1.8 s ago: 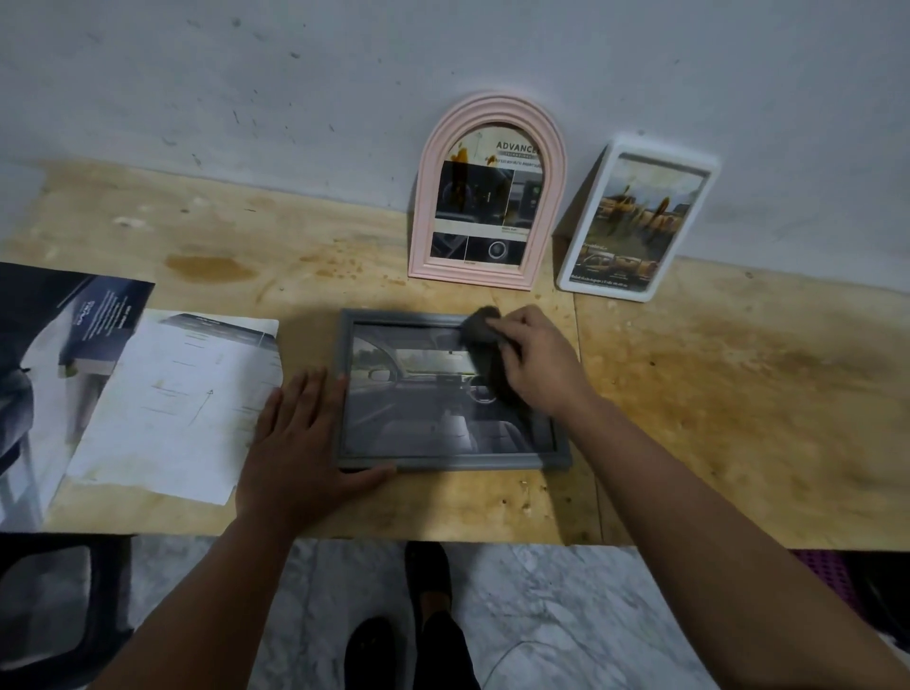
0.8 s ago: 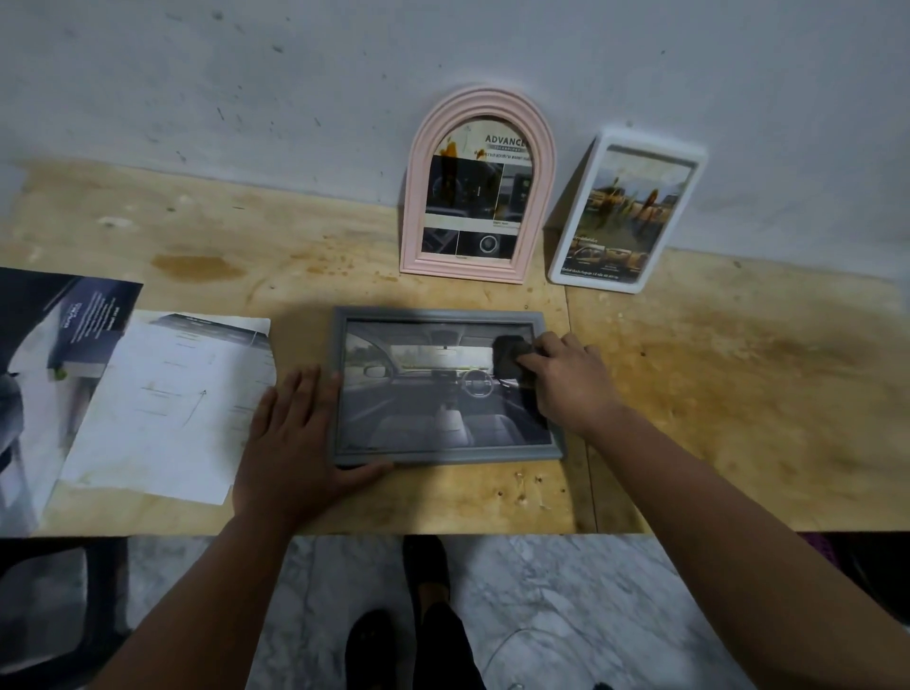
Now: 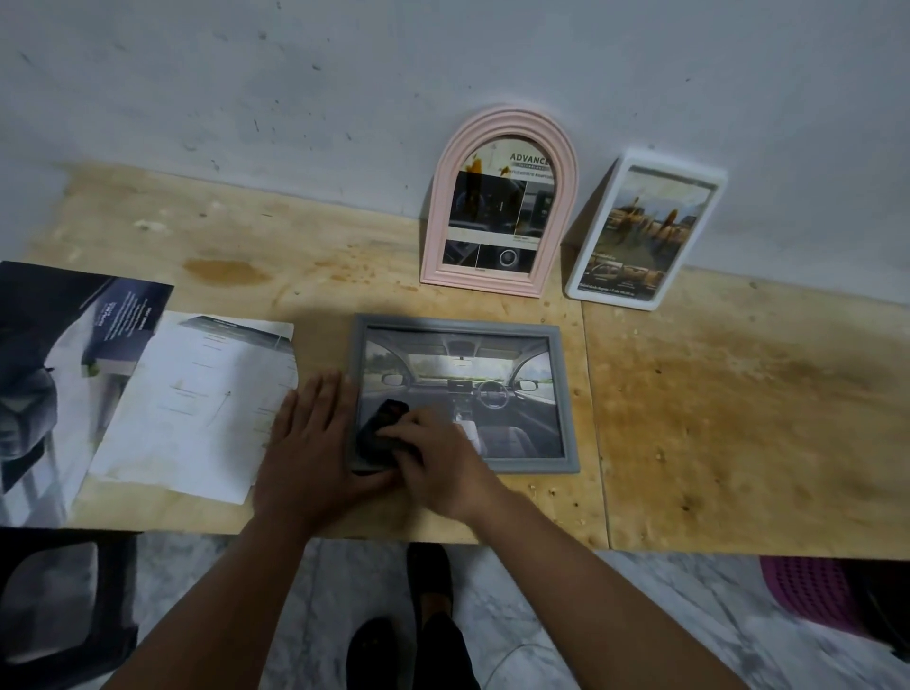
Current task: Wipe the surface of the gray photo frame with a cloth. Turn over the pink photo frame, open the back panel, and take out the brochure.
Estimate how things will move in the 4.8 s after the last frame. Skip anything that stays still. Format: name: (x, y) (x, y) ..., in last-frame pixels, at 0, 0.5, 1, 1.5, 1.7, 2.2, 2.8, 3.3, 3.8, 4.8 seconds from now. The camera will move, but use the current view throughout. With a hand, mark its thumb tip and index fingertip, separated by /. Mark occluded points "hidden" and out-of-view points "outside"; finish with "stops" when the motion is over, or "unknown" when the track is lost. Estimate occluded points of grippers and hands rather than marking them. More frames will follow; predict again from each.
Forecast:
dark cleaning cloth: (381, 431) (474, 347) (376, 388) (399, 348) (377, 392) (508, 336) (464, 433) (654, 429) stops
gray rectangular photo frame: (462, 394) (462, 394) (462, 394) (462, 394) (462, 394) (462, 394) (462, 394) (462, 394) (469, 395) (271, 191)
left hand: (397, 464)/(345, 379) (405, 465)/(346, 375) (403, 467)/(344, 381) (403, 466)/(343, 377) (400, 467)/(342, 381) (403, 467)/(341, 377) (407, 469)/(346, 381) (417, 464)/(345, 375) (426, 394)/(381, 410) (153, 168)/(155, 172)
right hand: (400, 447)/(383, 431) (476, 366)/(477, 348) (388, 413)/(378, 392) (412, 371)/(406, 354) (393, 422)/(384, 399) (530, 341)/(518, 323) (487, 422)/(468, 403) (683, 422)/(664, 425) (569, 407)/(564, 399) (353, 194)/(392, 199)

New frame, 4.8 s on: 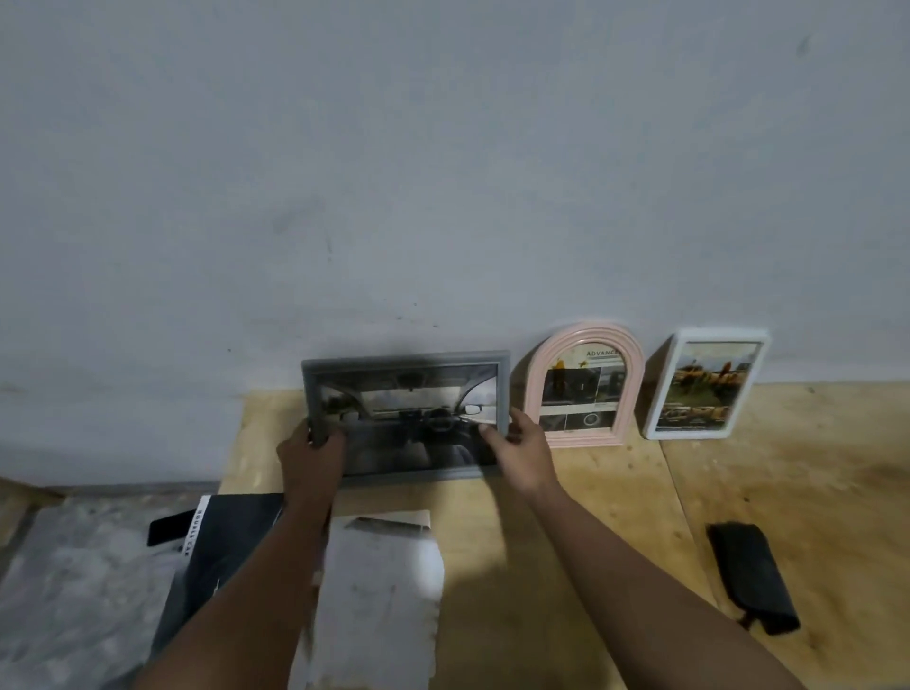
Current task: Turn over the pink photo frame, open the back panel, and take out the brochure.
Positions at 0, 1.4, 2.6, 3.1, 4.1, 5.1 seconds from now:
gray rectangular photo frame: (408, 418) (412, 398) stops
pink arched photo frame: (583, 387) (580, 387) (581, 469) (580, 540) (580, 570) (580, 570)
brown arched back panel: hidden hidden hidden (559, 527) (562, 558) (578, 545)
arched brochure cutout with white car and ADVANCE text: (583, 388) (578, 389) (576, 467) hidden hidden hidden
left hand: (338, 434)/(335, 432) (530, 408)/(517, 392) (559, 457)/(553, 466) (604, 605)/(598, 585) (548, 634)/(501, 554) (548, 640)/(502, 557)
right hand: (479, 426)/(499, 409) (636, 389)/(647, 370) (656, 433)/(639, 442) (660, 527)/(645, 517) (637, 568)/(644, 570) (669, 529)/(659, 518)

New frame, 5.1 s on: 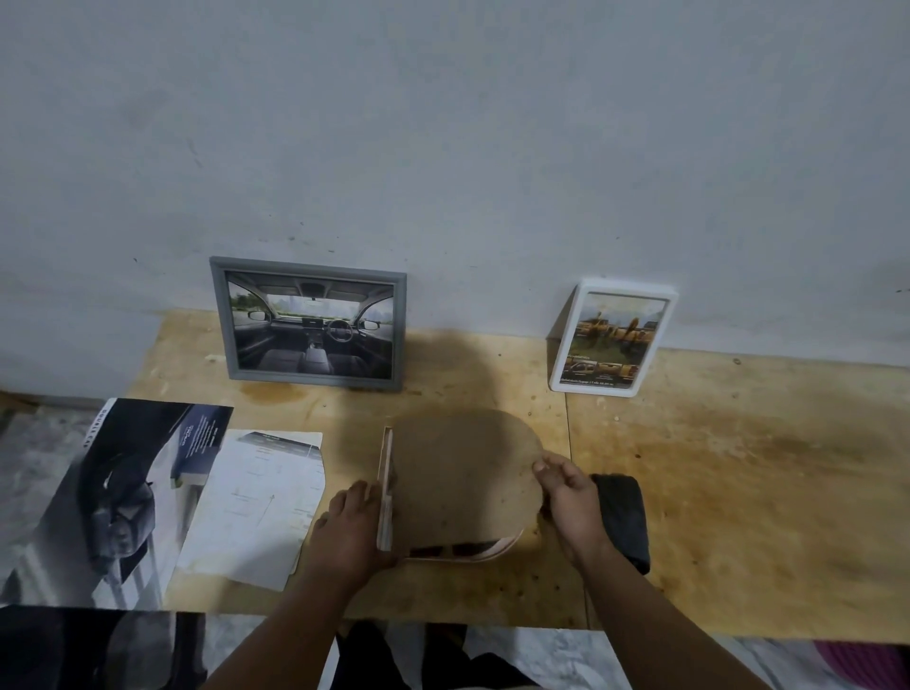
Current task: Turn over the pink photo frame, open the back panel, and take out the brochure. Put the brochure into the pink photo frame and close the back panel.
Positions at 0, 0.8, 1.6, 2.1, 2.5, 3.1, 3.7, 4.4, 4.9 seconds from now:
brown arched back panel: (464, 479) (479, 382) stops
arched brochure cutout with white car and ADVANCE text: hidden (447, 499) (453, 513) (407, 465) (213, 439) (107, 518) (115, 511) (104, 520) (114, 513)
white-backed brochure cutout with dark truck: (255, 508) (255, 508) (255, 508) (255, 508) (255, 508) (255, 508) (247, 518) (278, 491) (430, 470)
left hand: (405, 555)/(380, 480) (408, 564)/(379, 479) (411, 573)/(384, 489) (344, 463)/(329, 459) (145, 486)/(150, 475) (42, 561)/(45, 586) (143, 546)/(149, 518) (164, 518)/(147, 505) (384, 471)/(381, 459)
right hand: (537, 467)/(533, 457) (482, 499)/(499, 462) (504, 521)/(506, 493) (448, 438)/(458, 398) (254, 386)/(249, 369) (149, 450)/(166, 414) (235, 512)/(278, 446) (254, 485)/(296, 448) (473, 450)/(491, 452)

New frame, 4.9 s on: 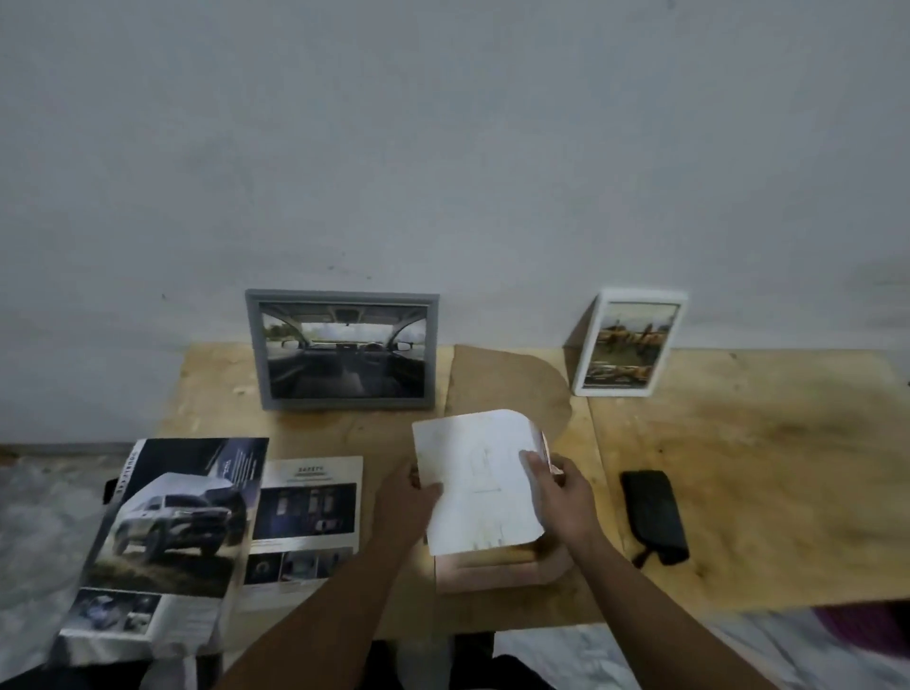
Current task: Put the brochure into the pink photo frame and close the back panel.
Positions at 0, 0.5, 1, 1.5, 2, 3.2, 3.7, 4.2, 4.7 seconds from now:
brown arched back panel: (508, 387) (508, 387) (508, 387) (505, 394) (551, 407) (506, 520) stops
white-backed brochure cutout with dark truck: (481, 481) (501, 528) (500, 521) (506, 521) (506, 521) hidden hidden hidden hidden
left hand: (441, 485)/(436, 474) (462, 533)/(439, 498) (466, 535)/(438, 486) (469, 539)/(435, 479) (471, 546)/(453, 503) (461, 555)/(446, 489) (471, 560)/(453, 485) (469, 556)/(465, 469) (461, 573)/(454, 509)
right hand: (527, 457)/(540, 458) (565, 517)/(575, 521) (562, 491)/(576, 495) (544, 413)/(557, 424) (629, 427)/(628, 398) (555, 543)/(557, 478) (535, 544)/(553, 480) (515, 558)/(510, 477) (541, 559)/(551, 491)

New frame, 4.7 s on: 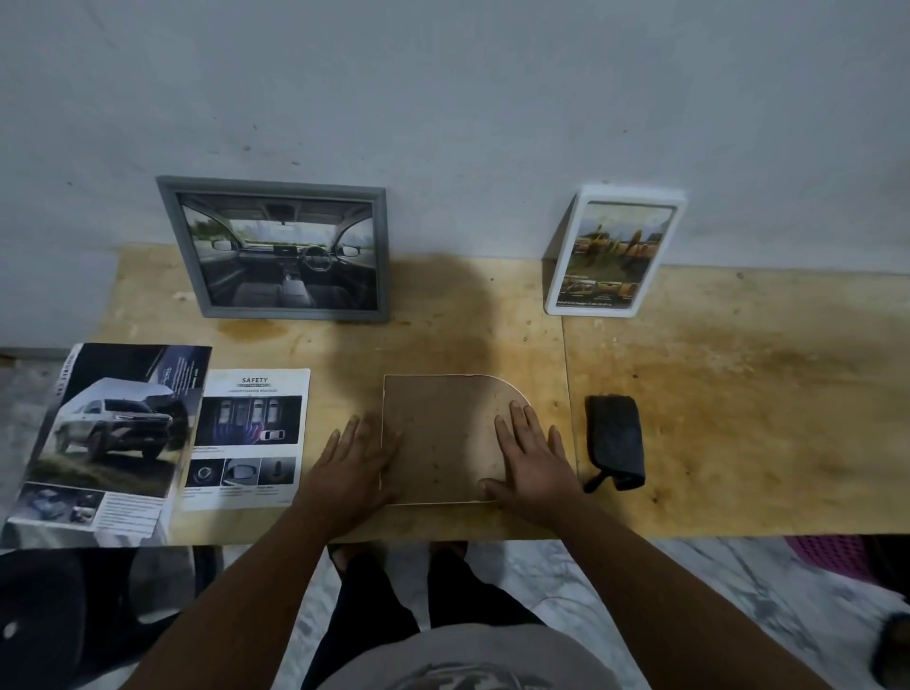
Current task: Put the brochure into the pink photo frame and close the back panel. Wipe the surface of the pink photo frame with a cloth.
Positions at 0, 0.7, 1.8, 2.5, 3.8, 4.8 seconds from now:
dark cleaning cloth: (614, 441) (614, 441) (610, 440) (590, 407) (432, 373) (448, 339)
pink arched photo frame: (455, 440) (458, 439) (452, 373) (451, 388) stops
left hand: (400, 487)/(397, 425) (421, 499)/(413, 433) (411, 387)/(416, 387) (407, 433)/(398, 415) (428, 454)/(393, 388) (428, 456)/(391, 388)
right hand: (482, 478)/(502, 412) (511, 427)/(529, 394) (631, 378)/(628, 376) (595, 399)/(579, 405) (426, 393)/(422, 379) (438, 351)/(439, 338)

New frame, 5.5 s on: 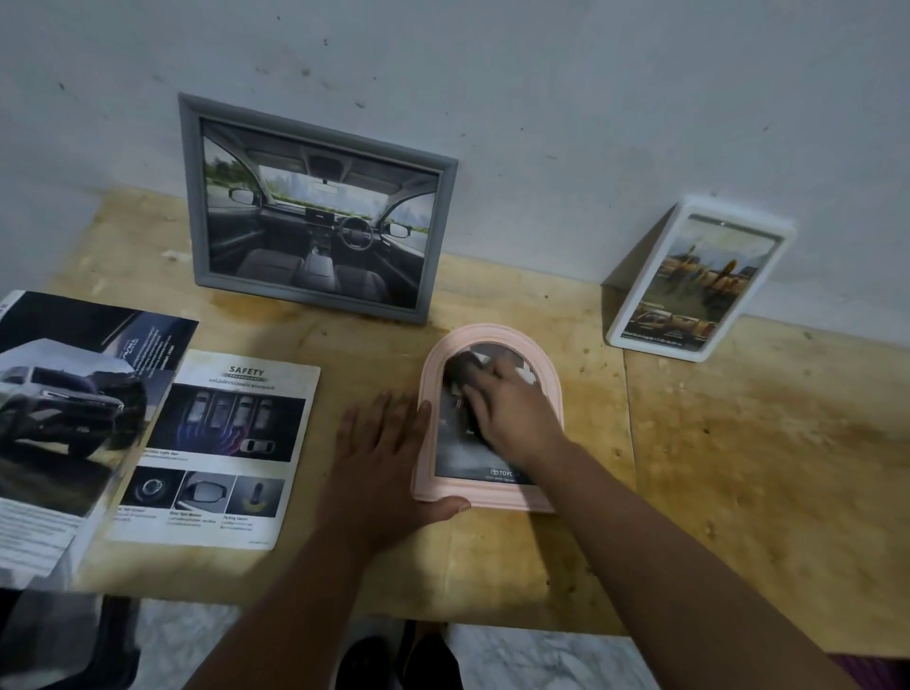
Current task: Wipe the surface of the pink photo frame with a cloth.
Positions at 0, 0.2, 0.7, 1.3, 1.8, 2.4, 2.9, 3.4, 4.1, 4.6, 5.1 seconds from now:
dark cleaning cloth: (462, 373) (453, 431) (458, 407) (497, 384) (518, 380) (534, 392) (451, 451) (468, 387) (481, 353) (510, 356) (480, 421)
right hand: (470, 383)/(464, 366) (461, 455)/(448, 433) (464, 414)/(452, 410) (513, 386)/(510, 387) (533, 384)/(527, 382) (546, 404)/(541, 390) (459, 466)/(453, 469) (470, 415)/(463, 384) (485, 365)/(480, 358) (524, 362)/(515, 351) (498, 412)/(478, 406)

